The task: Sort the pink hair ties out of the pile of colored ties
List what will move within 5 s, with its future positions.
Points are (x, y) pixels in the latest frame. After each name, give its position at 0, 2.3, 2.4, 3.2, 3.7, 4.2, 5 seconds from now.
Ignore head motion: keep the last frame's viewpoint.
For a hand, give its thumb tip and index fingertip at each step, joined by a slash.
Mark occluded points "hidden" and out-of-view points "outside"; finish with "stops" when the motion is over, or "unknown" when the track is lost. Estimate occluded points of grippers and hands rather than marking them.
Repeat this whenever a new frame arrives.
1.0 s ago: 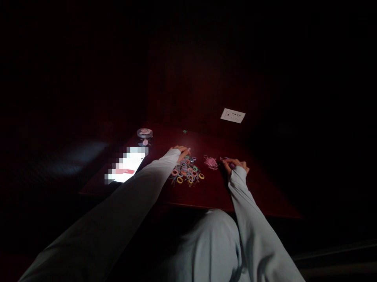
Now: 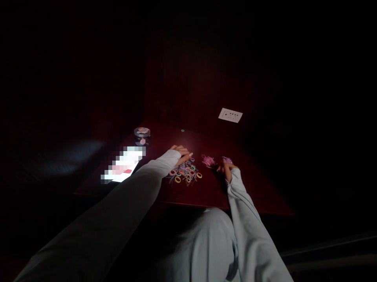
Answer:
right hand: (224, 157)/(220, 170) (220, 143)/(210, 148) unknown

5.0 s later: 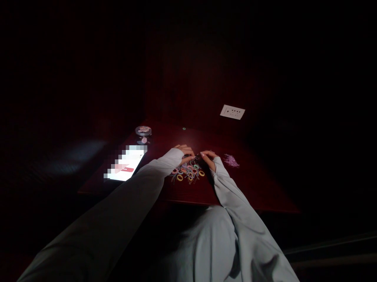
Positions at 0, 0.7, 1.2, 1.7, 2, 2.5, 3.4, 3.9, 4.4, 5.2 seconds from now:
left hand: (195, 156)/(193, 159) (193, 158)/(191, 160) (192, 159)/(190, 161) (191, 156)/(189, 158) (189, 158)/(193, 159) (188, 160)/(190, 163) (195, 162)/(193, 163) (194, 162)/(191, 162) (193, 159)/(190, 160) (189, 149)/(186, 153)

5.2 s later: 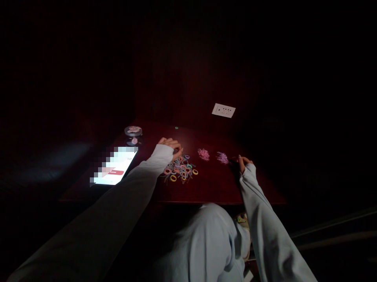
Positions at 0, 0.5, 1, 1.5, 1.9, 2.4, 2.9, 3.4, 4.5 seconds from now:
left hand: (181, 149)/(178, 152) (179, 146)/(181, 148) (189, 171)/(188, 169) (188, 170)/(189, 171) (189, 168)/(188, 171) (189, 168)/(188, 170) (190, 164)/(185, 165) (192, 165)/(181, 163) (190, 161)/(182, 164)
right hand: (239, 154)/(234, 161) (190, 151)/(187, 154) (192, 170)/(191, 168) (191, 171)/(190, 168) (189, 171)/(190, 169) (190, 170)/(192, 170) (192, 164)/(193, 163) (188, 164)/(191, 163) (190, 161)/(191, 163)

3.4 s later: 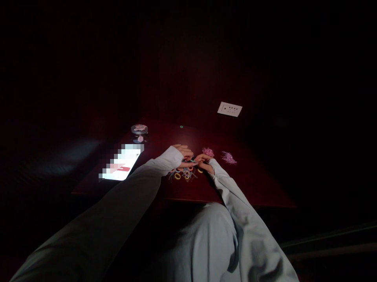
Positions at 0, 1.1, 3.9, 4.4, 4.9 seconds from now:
left hand: (197, 164)/(186, 162) (195, 160)/(187, 162) (192, 147)/(198, 146) (185, 152)/(189, 154) (180, 134)/(183, 128)

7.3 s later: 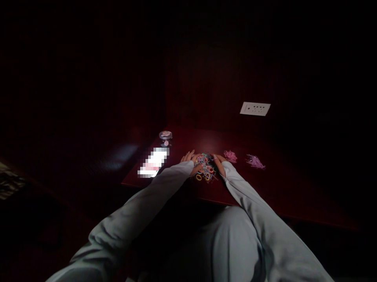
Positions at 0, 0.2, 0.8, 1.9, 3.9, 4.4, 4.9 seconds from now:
left hand: (202, 165)/(200, 154) (204, 158)/(205, 151) (194, 150)/(195, 151) (193, 141)/(194, 151) (186, 131)/(186, 141) (182, 136)/(183, 142) (181, 135)/(183, 141)
right hand: (212, 155)/(208, 156) (212, 155)/(207, 156) (216, 155)/(212, 157) (195, 157)/(196, 159) (237, 153)/(238, 155) (197, 158)/(198, 160) (187, 160)/(188, 161)

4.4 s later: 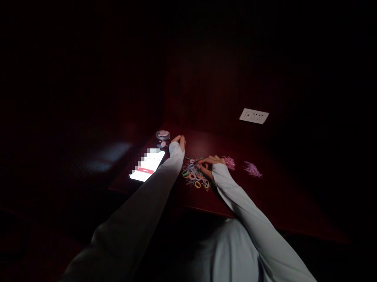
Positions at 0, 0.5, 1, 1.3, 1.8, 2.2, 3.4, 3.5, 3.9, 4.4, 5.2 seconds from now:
pile of colored hair ties: (196, 175) (196, 175) (196, 175) (196, 175) (196, 175) (196, 175) (196, 175) (204, 175) (207, 172) (204, 167) (202, 168)
left hand: (181, 137)/(183, 144) (181, 137)/(183, 143) (187, 139)/(189, 146) (204, 149)/(207, 155) (211, 157)/(209, 161) (210, 154)/(207, 159) (201, 162)/(201, 155) (203, 178)/(201, 159) (208, 185)/(207, 162) (210, 159)/(212, 151) (198, 141)/(198, 154)
right hand: (197, 163)/(197, 165) (185, 164)/(186, 165) (191, 162)/(193, 166) (209, 159)/(211, 162) stops

